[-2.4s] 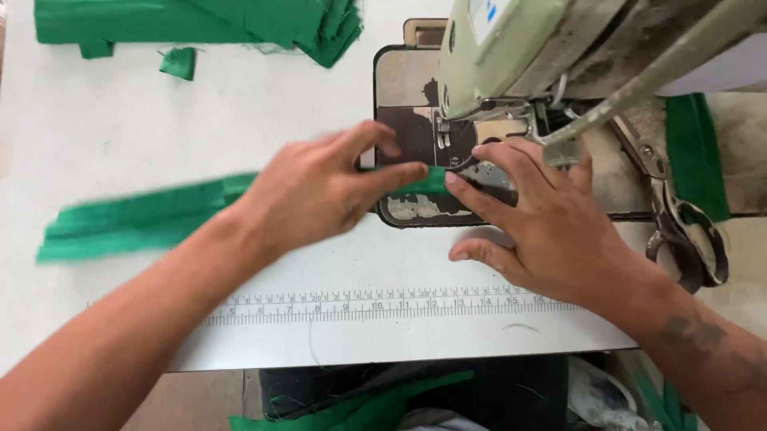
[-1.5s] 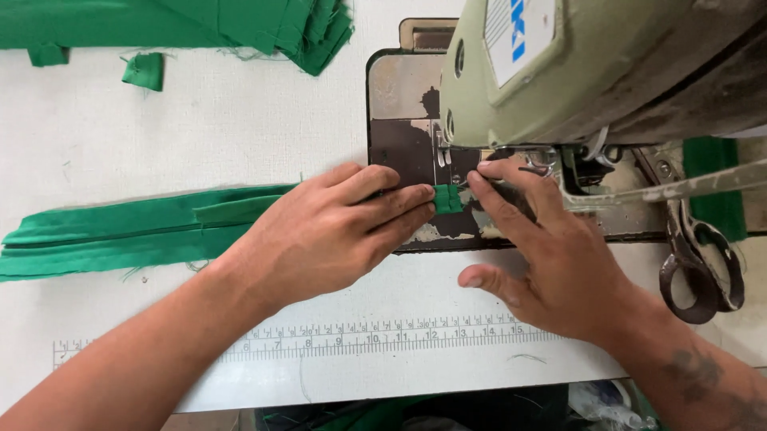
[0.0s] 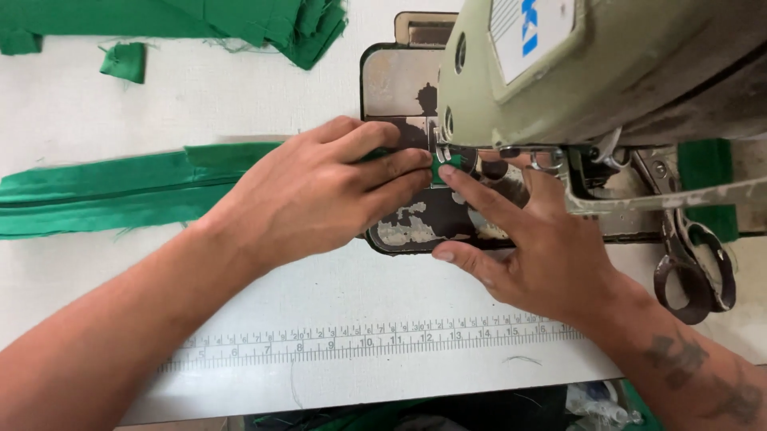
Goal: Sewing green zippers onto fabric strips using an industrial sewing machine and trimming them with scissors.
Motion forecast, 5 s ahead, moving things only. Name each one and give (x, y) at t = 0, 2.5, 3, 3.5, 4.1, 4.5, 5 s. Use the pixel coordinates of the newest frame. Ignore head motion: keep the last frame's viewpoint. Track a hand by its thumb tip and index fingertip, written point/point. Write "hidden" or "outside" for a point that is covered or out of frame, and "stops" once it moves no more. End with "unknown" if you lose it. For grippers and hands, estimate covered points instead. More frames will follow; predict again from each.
green zipper with fabric strip: (210, 182) (163, 199) (177, 182) (70, 294) (104, 308) stops
large metal scissors: (674, 227) (674, 227) (674, 227) (674, 227) (593, 355) (577, 324) (624, 345)
left hand: (395, 183)/(422, 172) (385, 172)/(400, 158) (366, 123)/(363, 107) (283, 226)/(306, 219) (349, 365)/(344, 336) (348, 378)/(333, 333) (344, 395)/(336, 342)

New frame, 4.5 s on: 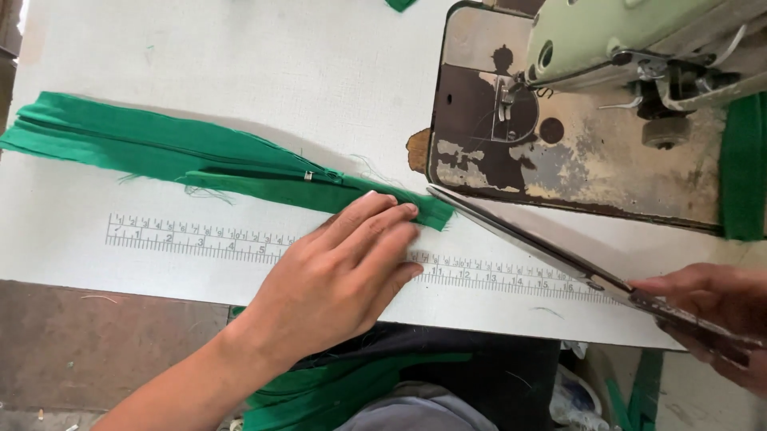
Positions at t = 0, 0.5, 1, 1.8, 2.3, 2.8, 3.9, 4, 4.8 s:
green zipper with fabric strip: (228, 156) (230, 160) (237, 160) (247, 148) (259, 178) (290, 199) (296, 246) (293, 243) (277, 235)
large metal scissors: (611, 286) (644, 324) (614, 318) (712, 203) (720, 206) stops
left hand: (423, 268)/(413, 228) (419, 280)/(412, 239) (416, 281)/(421, 245) (303, 257)/(326, 233) (421, 277)/(441, 216) (421, 228)/(477, 235) (430, 288)/(498, 242) (436, 295)/(496, 241) (443, 308)/(470, 257)
right hand: (689, 287)/(639, 287) (690, 352)/(690, 332) (669, 334)/(631, 317) (717, 256)/(713, 208) (449, 356)/(469, 296) (599, 252)/(588, 233) (542, 251)/(615, 233) (546, 253)/(607, 255) (465, 304)/(524, 269)

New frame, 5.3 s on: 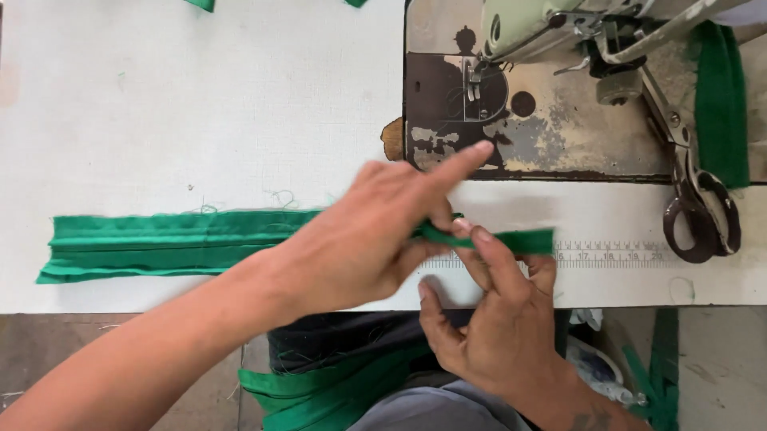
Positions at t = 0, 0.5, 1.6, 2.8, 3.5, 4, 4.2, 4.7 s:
large metal scissors: (682, 162) (682, 162) (682, 162) (669, 245) (551, 340) (550, 343) (552, 334) (528, 329)
left hand: (431, 257)/(482, 157) (402, 249)/(403, 224) (387, 247)/(415, 221) (415, 228)/(445, 204) (413, 214)/(439, 196) (410, 216)/(445, 192) (411, 217)/(444, 194) (417, 220)/(443, 199)
right hand: (426, 291)/(485, 240) (429, 286)/(470, 233) (466, 248)/(458, 216) (676, 335)/(682, 264) (609, 356)/(594, 345) (607, 375)/(588, 390) (600, 356)/(593, 349) (553, 418)/(558, 374)

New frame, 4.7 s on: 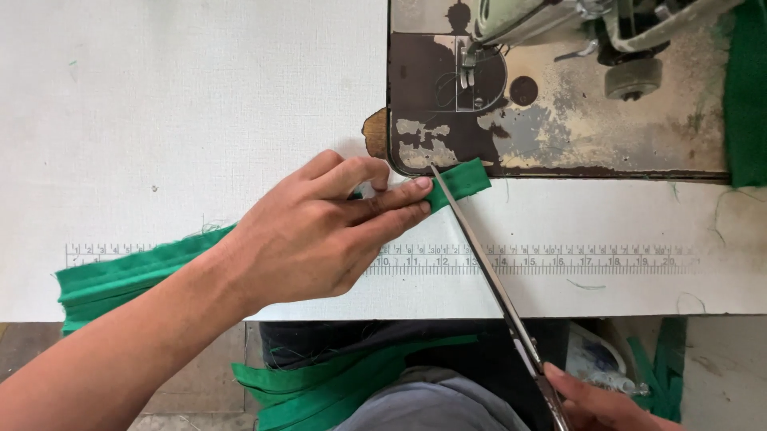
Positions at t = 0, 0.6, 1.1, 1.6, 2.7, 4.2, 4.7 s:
green zipper with fabric strip: (210, 243) (214, 242) (177, 279) (272, 241) (464, 314) (465, 324) (465, 323)
large metal scissors: (521, 335) (524, 336) (714, 146) (735, 141) stops
short narrow green fabric strip: hidden hidden (411, 205) (262, 120) (229, 92) stops
left hand: (394, 227)/(423, 203) (393, 231)/(424, 207) (368, 207)/(391, 174) (274, 101)/(293, 77) (488, 245)/(465, 195) (481, 213)/(453, 162) (471, 196)/(470, 164)
right hand: (546, 426)/(553, 380) (518, 416)/(530, 349) (680, 233)/(707, 176) (447, 285)/(467, 176) (550, 88)/(549, 38) (467, 210)/(484, 160) (476, 203)/(478, 182)

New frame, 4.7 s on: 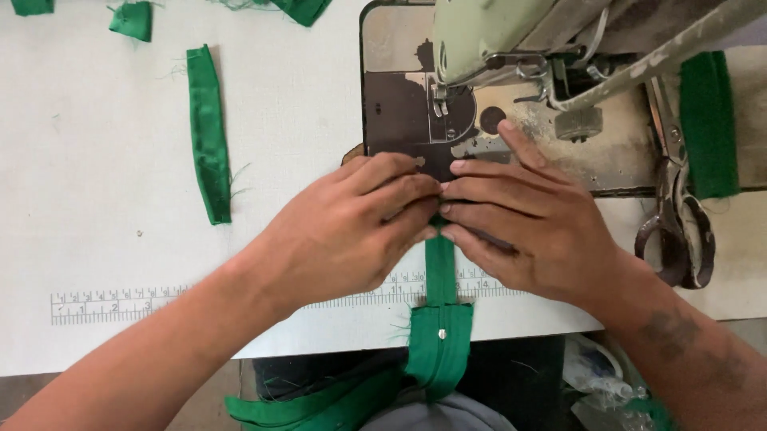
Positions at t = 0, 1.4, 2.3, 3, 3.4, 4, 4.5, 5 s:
green zipper with fabric strip: (440, 353) (442, 349) (442, 350) (405, 331) (306, 372) (227, 177) (228, 173) (218, 173)
left hand: (438, 230)/(436, 199) (428, 187)/(432, 190) (430, 184)/(428, 195) (429, 252)/(430, 171) (387, 212)/(396, 169) (411, 208)/(431, 174) (420, 220)/(435, 171) (417, 217)/(430, 173)
right hand: (447, 233)/(446, 214) (447, 203)/(456, 196) (444, 204)/(454, 201) (451, 264)/(451, 189) (432, 268)/(444, 182) (449, 263)/(441, 175) (450, 203)/(456, 166) (445, 180)/(442, 171)

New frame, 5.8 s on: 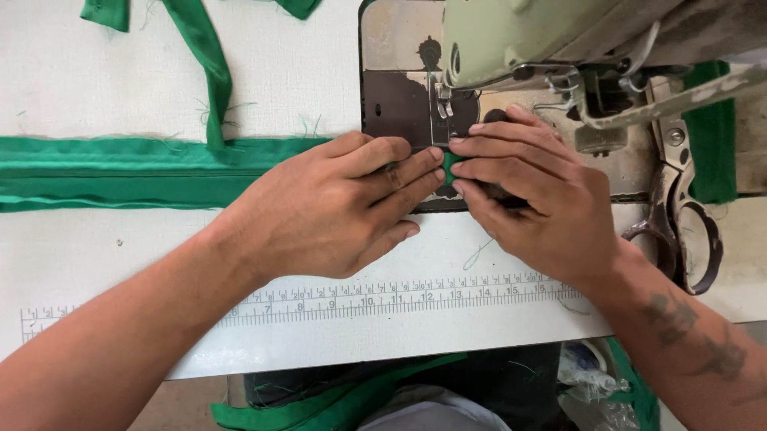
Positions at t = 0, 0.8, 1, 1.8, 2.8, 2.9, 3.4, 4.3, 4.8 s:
green zipper with fabric strip: (210, 175) (214, 174) (215, 176) (182, 213) (178, 210) (182, 211) (187, 182) (220, 172) (221, 171)
left hand: (419, 225)/(440, 172) (425, 241)/(434, 168) (426, 248)/(436, 168) (408, 171)/(446, 161) (436, 178)/(431, 175) (436, 174)/(419, 171) (412, 209)/(438, 165) (423, 213)/(440, 172) (419, 202)/(441, 165)
right hand: (455, 185)/(453, 170) (454, 186)/(467, 166) (446, 189)/(476, 165) (476, 173)/(486, 162) (449, 183)/(450, 182) (447, 187)/(449, 184) (450, 194)/(447, 179) (453, 186)/(469, 145) (457, 189)/(494, 104)

